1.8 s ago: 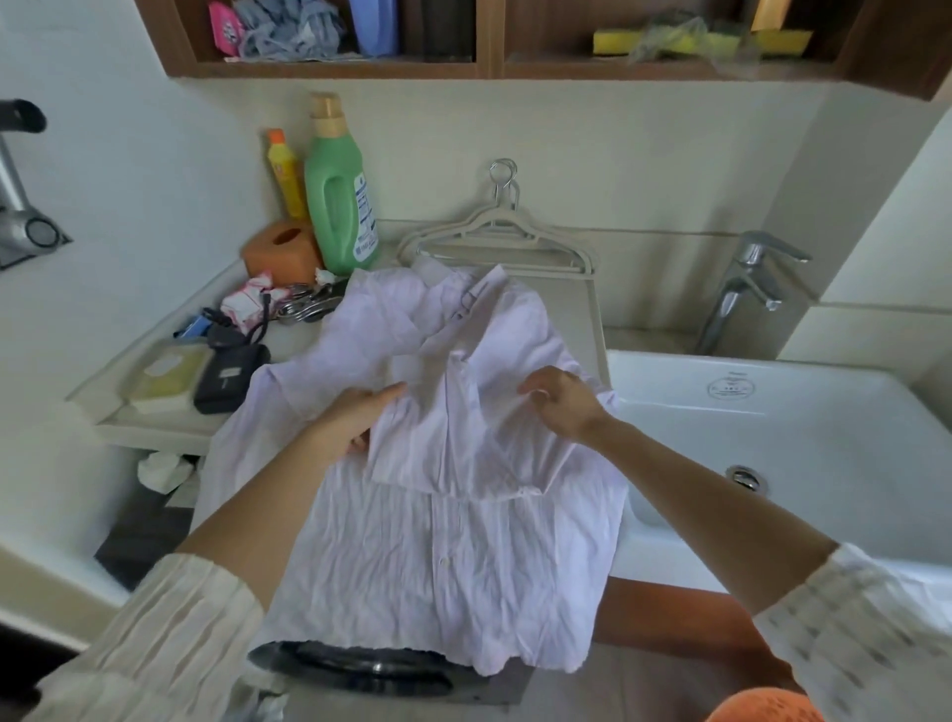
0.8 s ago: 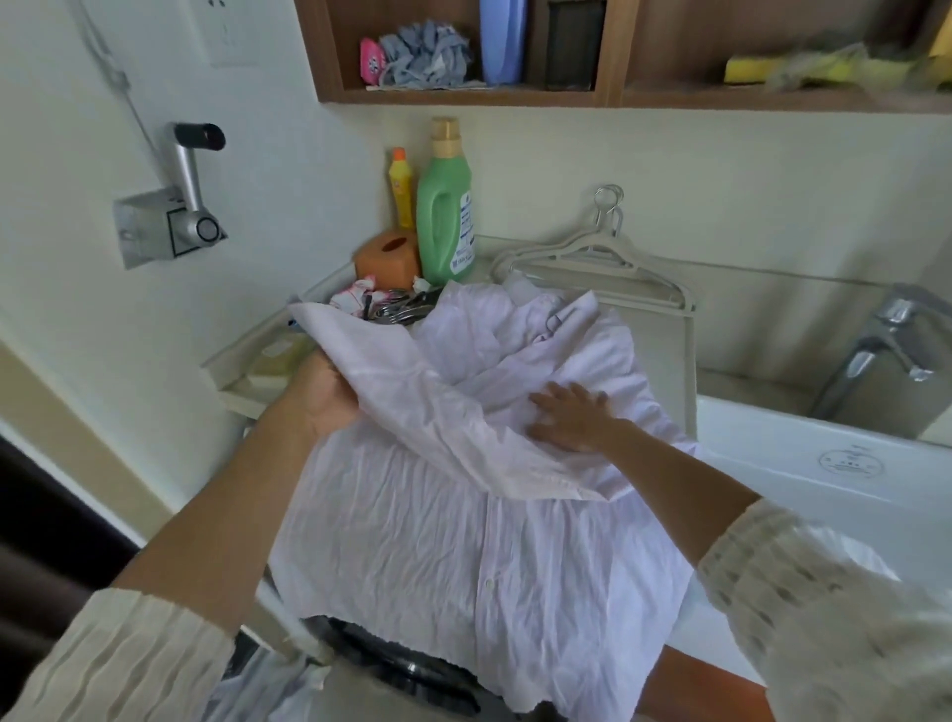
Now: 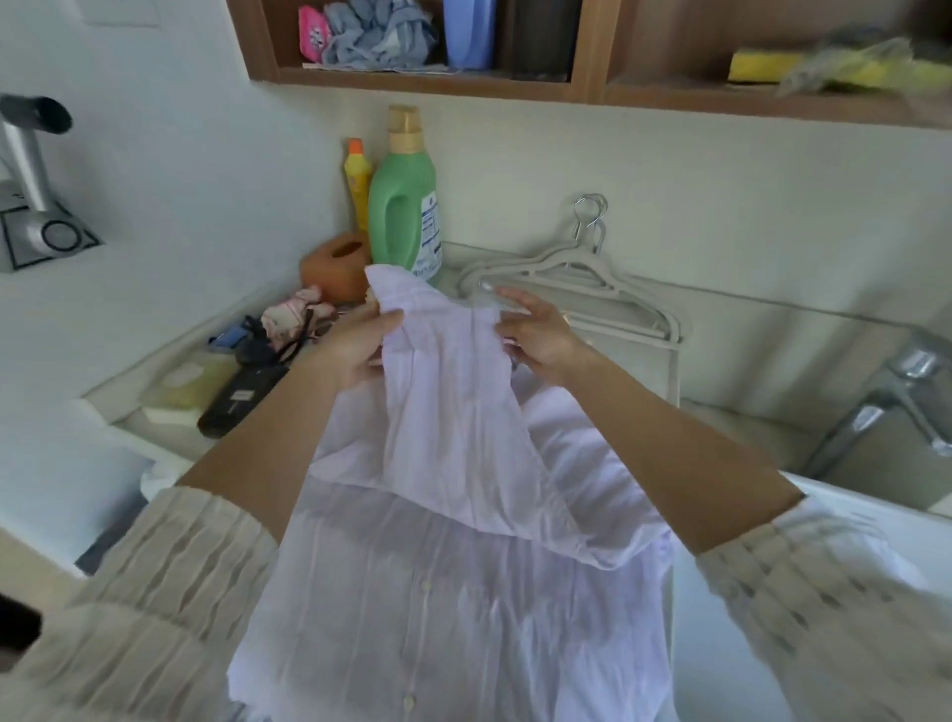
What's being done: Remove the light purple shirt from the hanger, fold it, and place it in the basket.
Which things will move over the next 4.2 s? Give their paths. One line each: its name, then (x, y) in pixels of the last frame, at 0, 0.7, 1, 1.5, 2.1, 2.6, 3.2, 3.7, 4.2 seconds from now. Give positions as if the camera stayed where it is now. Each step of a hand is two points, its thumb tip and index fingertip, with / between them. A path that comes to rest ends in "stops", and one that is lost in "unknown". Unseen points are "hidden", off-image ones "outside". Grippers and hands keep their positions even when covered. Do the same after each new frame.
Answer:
light purple shirt: (461, 514) (443, 522) (443, 514) (485, 484) (467, 460) (411, 504) (392, 581) (407, 560) (432, 561)
left hand: (403, 315)/(412, 316) (460, 403)/(473, 384) (469, 425)/(461, 397) (443, 297)/(447, 306) (464, 305)/(458, 291) (370, 336)/(368, 331) (340, 447)/(329, 459) (430, 473)/(435, 426) (389, 414)/(402, 387)
right hand: (500, 337)/(494, 300) (484, 420)/(482, 379) (496, 435)/(519, 421) (562, 356)/(580, 352) (567, 312)/(567, 309) (557, 366)/(552, 347) (522, 477)/(535, 499) (552, 449)/(603, 436) (556, 452)/(561, 445)

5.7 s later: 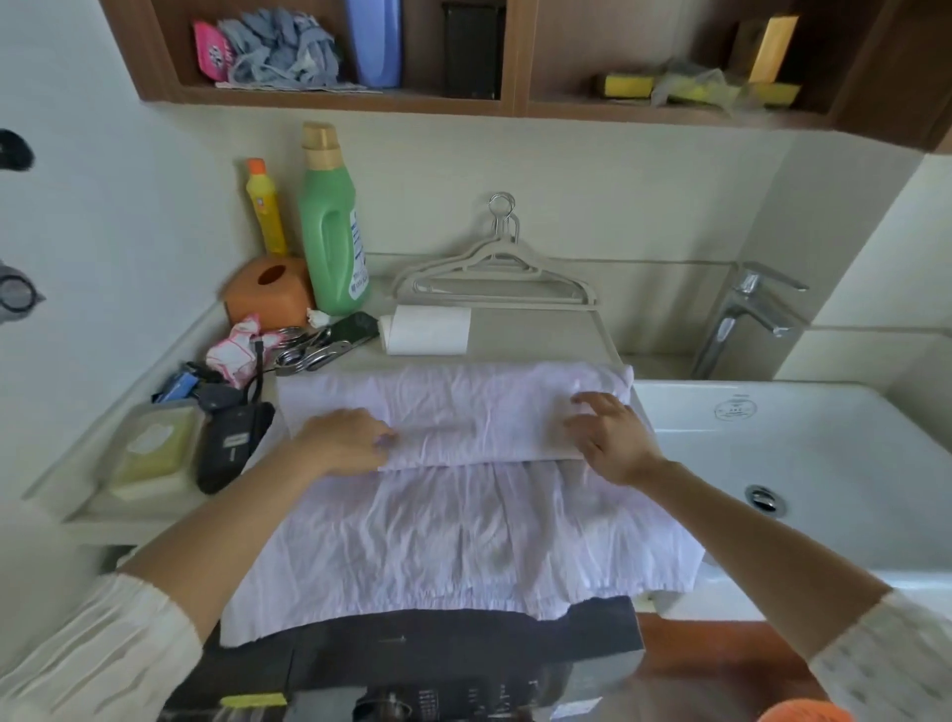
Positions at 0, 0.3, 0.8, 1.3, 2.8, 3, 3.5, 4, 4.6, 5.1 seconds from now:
light purple shirt: (464, 491) (454, 479) (462, 484) (474, 491) (467, 409) (474, 407) (468, 415) (465, 413) (485, 412) (520, 401)
left hand: (386, 444)/(392, 439) (454, 397)/(452, 372) (358, 394)/(341, 373) (431, 398)/(409, 363) (372, 458)/(409, 416) (421, 405)/(411, 414) (461, 394)/(448, 367) (365, 387)/(339, 366) (338, 407)/(300, 383) (441, 321)/(419, 308)
right hand: (577, 433)/(567, 432) (495, 393)/(496, 369) (563, 378)/(595, 364) (522, 385)/(524, 357) (604, 437)/(590, 417) (568, 389)/(570, 405) (506, 386)/(517, 368) (575, 381)/(627, 377) (405, 425)/(418, 388) (440, 374)/(427, 384)

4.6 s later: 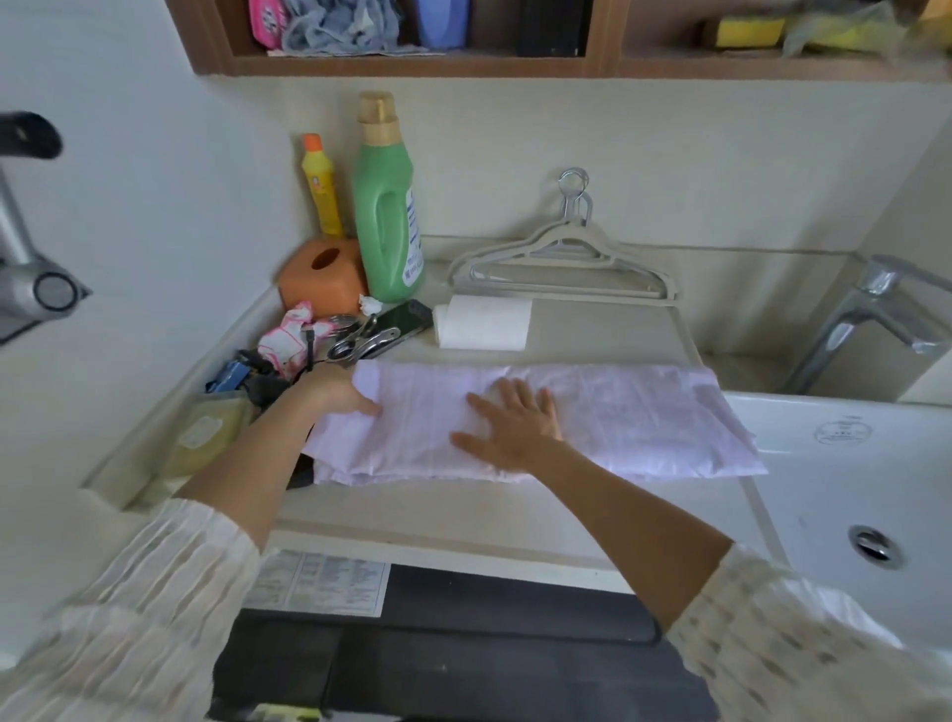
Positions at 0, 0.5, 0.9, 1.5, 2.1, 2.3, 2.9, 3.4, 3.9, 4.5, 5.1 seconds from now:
light purple shirt: (543, 423) (586, 418) (615, 419) (607, 425) (578, 440) (628, 458) (654, 506) (634, 497) (909, 567) outside outside
left hand: (385, 407)/(348, 378) (501, 324)/(476, 306) (559, 445)/(561, 422) (503, 411)/(444, 396) (589, 355)/(573, 359) (627, 393)/(640, 380) (711, 532)/(715, 446) (667, 451)/(601, 422) (912, 515)/(918, 518) outside outside
right hand: (455, 434)/(471, 391) (495, 379)/(480, 387) (548, 352)/(542, 327) (531, 397)/(555, 368) (573, 395)/(572, 386) (690, 385)/(633, 408) (740, 469)/(766, 420) (663, 491)/(751, 472) outside outside outside

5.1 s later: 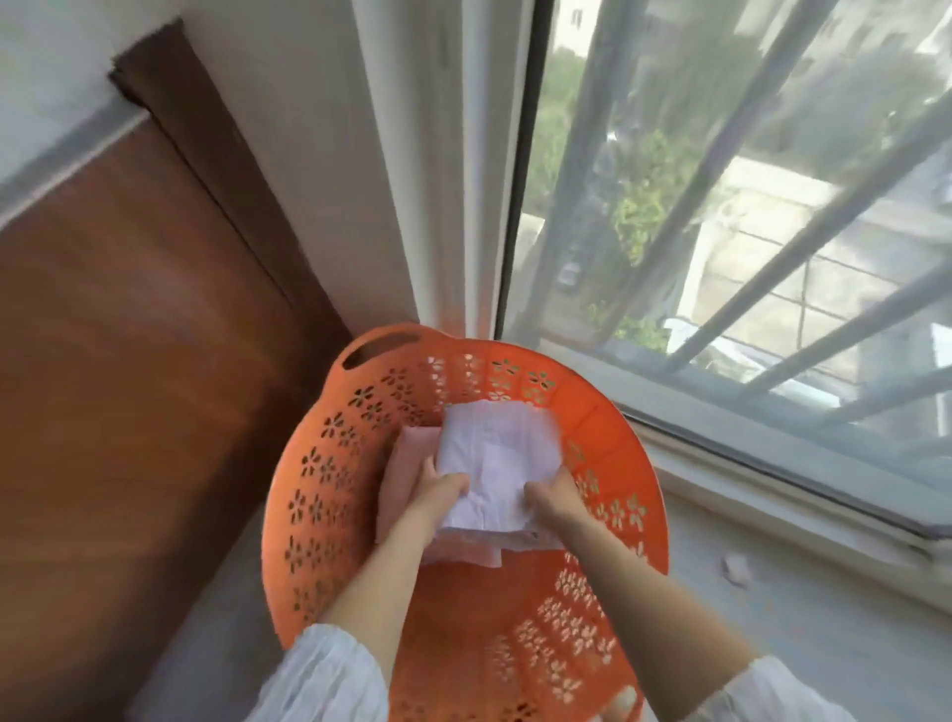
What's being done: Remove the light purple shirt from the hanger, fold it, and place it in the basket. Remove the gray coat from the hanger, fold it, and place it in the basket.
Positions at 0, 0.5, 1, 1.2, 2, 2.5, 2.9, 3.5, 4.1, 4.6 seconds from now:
light purple shirt: (498, 469) (513, 483) (508, 491) stops
left hand: (472, 483)/(451, 458) (497, 498)/(459, 455) (450, 406)/(452, 377) (573, 235)/(588, 240) unknown
right hand: (525, 493)/(527, 476) (534, 499)/(547, 485) (553, 441)/(550, 422) (885, 374)/(807, 355) unknown

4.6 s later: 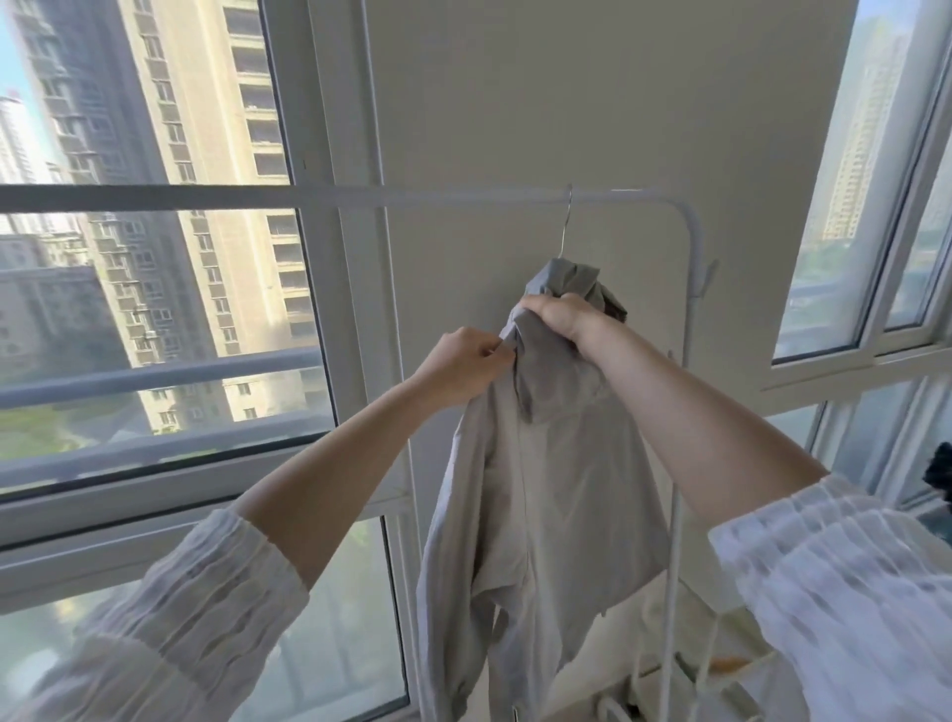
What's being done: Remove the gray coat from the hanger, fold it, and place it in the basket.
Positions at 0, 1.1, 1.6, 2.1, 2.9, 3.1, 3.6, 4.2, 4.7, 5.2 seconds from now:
gray zip-up coat: (543, 476) outside outside outside hidden hidden hidden hidden outside hidden
white hanger with metal hook: (558, 298) outside outside outside hidden hidden hidden hidden hidden hidden
left hand: (505, 350)/(480, 368) outside outside unknown
right hand: (510, 303)/(523, 320) outside outside outside unknown

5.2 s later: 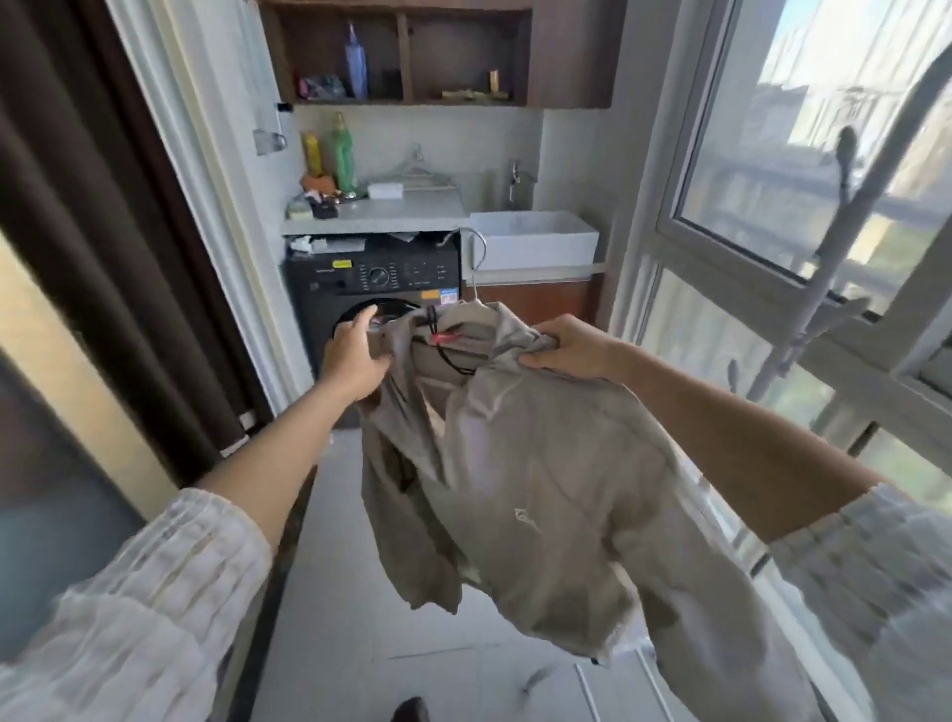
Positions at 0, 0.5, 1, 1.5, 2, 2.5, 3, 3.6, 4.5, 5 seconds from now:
gray zip-up coat: (513, 476) (373, 346) (418, 254) (401, 196) (397, 174) (407, 198) (406, 206) (407, 202) (415, 194) (415, 194)
white hanger with metal hook: (466, 327) (376, 244) (409, 195) (384, 149) (394, 122) (399, 166) (400, 175) (405, 176) (398, 153) (398, 164)
left hand: (391, 355)/(373, 312) (329, 267)/(322, 263) (374, 208)/(367, 205) (359, 167)/(349, 161) (371, 134)/(365, 131) (390, 166)/(371, 170) (381, 186)/(378, 186) (362, 184)/(367, 186) (366, 142)/(379, 152) (385, 159)/(389, 162)
right hand: (520, 362)/(528, 364) (414, 259)/(425, 260) (434, 203)/(452, 206) (406, 155)/(415, 157) (415, 127)/(415, 127) (417, 173)/(417, 173) (400, 161)/(404, 171) (417, 156)/(417, 166) (416, 130)/(417, 142) (408, 143)/(419, 154)

